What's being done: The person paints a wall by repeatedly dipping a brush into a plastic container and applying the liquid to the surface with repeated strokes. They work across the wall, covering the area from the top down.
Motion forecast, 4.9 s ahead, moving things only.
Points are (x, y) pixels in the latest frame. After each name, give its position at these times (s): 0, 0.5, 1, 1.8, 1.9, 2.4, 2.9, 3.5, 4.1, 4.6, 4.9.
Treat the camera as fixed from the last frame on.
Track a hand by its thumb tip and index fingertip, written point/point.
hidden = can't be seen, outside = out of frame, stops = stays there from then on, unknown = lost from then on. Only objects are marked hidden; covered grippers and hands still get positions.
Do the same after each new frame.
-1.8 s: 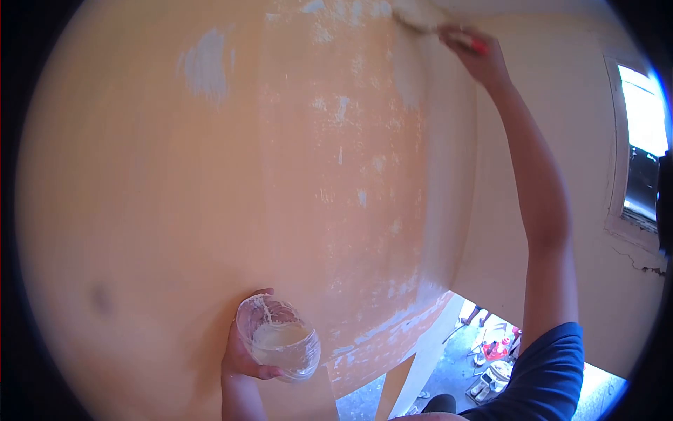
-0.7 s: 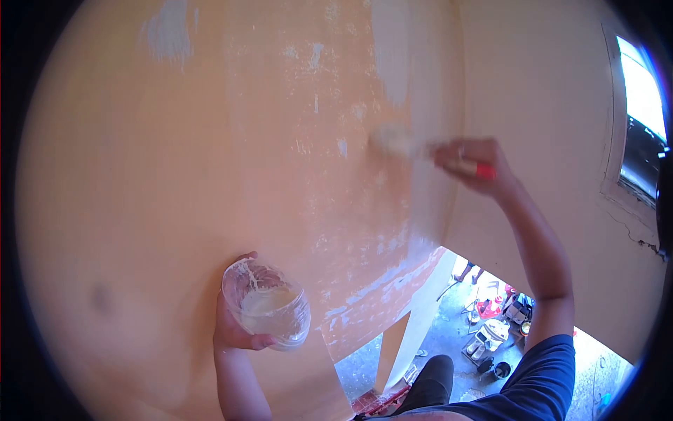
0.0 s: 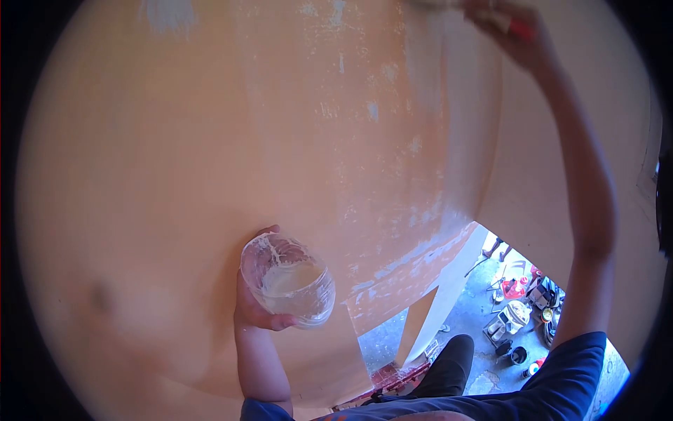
paintbrush with red-tipped handle: (468, 9) (471, 76) (475, 140) (467, 64) (467, 156) outside (495, 141) outside (503, 139) (469, 218) (445, 125)
right hand: (475, 21)/(469, 8) (484, 77)/(477, 67) (485, 155)/(483, 149) (480, 83)/(477, 75) (477, 171)/(475, 165) outside (504, 154)/(503, 146) outside (514, 133)/(518, 134) (475, 211)/(475, 217) (463, 94)/(463, 106)

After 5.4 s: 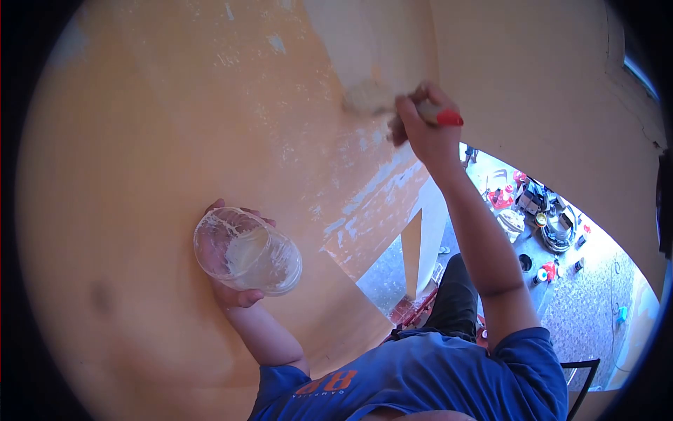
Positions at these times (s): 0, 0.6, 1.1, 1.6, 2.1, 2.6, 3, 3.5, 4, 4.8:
paintbrush with red-tipped handle: (400, 104) (378, 18) (409, 128) (387, 46) (387, 51) (397, 133) (391, 132) (397, 131) (423, 184) (430, 172)
right hand: (400, 97)/(408, 107) outside/(422, 6) (414, 117)/(417, 122) (392, 32)/(393, 44) (392, 41)/(400, 50) (398, 120)/(404, 128) (395, 131)/(399, 140) (399, 114)/(402, 117) (423, 178)/(426, 184) (429, 165)/(433, 173)

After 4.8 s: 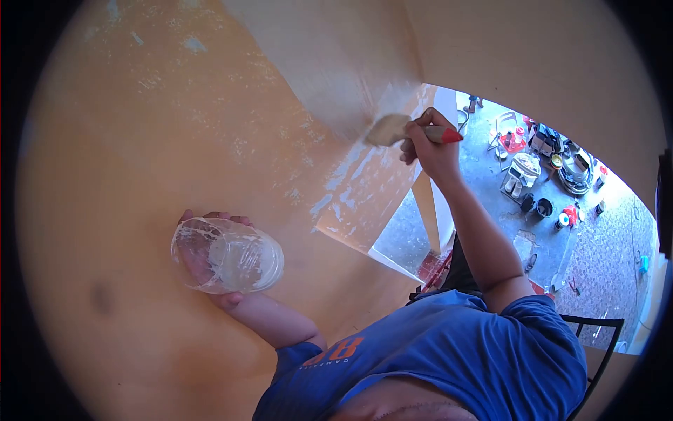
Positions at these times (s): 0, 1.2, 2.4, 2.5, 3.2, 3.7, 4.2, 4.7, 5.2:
paintbrush with red-tipped handle: (411, 131) (389, 94) (386, 108) (406, 97) (399, 91) (426, 115) (381, 136) (403, 175) (369, 108)
right hand: (409, 123)/(415, 131) (386, 81)/(393, 87) (384, 102)/(390, 107) (403, 92)/(408, 97) (397, 86)/(403, 92) (429, 111)/(434, 116) (376, 130)/(380, 135) (400, 168)/(405, 174) (374, 102)/(382, 107)

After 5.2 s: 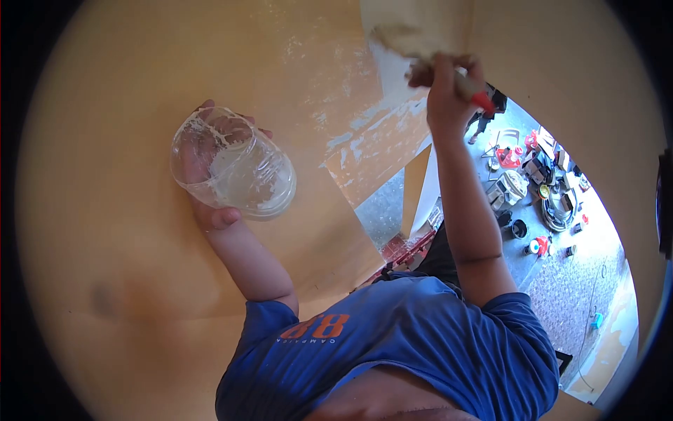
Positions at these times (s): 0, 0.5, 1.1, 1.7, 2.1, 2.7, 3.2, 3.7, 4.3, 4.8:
paintbrush with red-tipped handle: (435, 59) (424, 95) (434, 127) (426, 125) outside (471, 65) (454, 94) outside outside outside
left hand: (237, 212)/(205, 104) (240, 216)/(207, 102) (238, 221)/(211, 100) (236, 215)/(207, 102) (247, 212)/(212, 100) (247, 217)/(211, 101) (246, 220)/(209, 99) (243, 222)/(209, 103) (243, 223)/(219, 111) (244, 223)/(219, 114)
right hand: (443, 55)/(447, 63) (422, 88)/(426, 93) (433, 119)/(435, 125) (426, 122)/(430, 129) outside (478, 56)/(478, 61) (463, 88)/(464, 93) unknown

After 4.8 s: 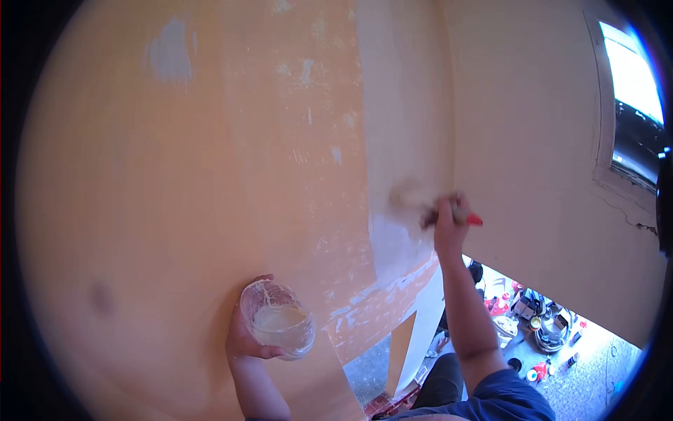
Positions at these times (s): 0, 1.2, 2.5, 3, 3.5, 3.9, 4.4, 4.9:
paintbrush with red-tipped handle: (435, 206) outside outside (423, 214) (427, 99) (425, 281) (481, 155) (405, 263)
right hand: (441, 198)/(444, 201) outside outside (428, 204)/(430, 207) (429, 89)/(434, 96) (422, 275)/(424, 279) (426, 126)/(429, 134) (406, 256)/(409, 261)

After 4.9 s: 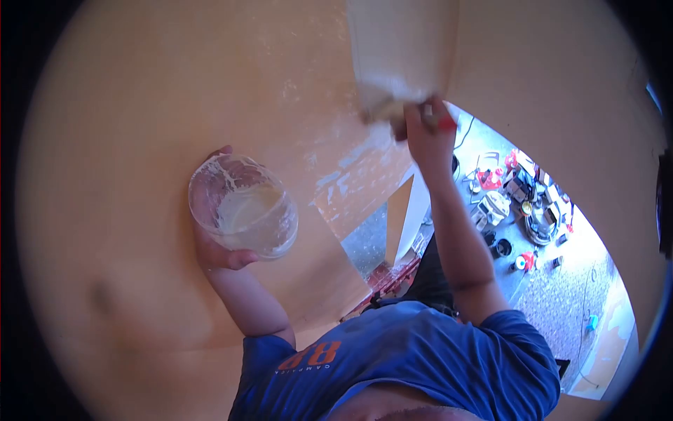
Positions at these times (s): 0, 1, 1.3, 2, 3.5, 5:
paintbrush with red-tipped handle: (408, 114) (405, 97) (402, 159) (410, 146) (427, 83) (432, 134)
right hand: (409, 104)/(412, 111) (407, 88)/(409, 92) (400, 155)/(406, 158) (414, 142)/(419, 144) (427, 79)/(431, 79) (433, 132)/(436, 136)

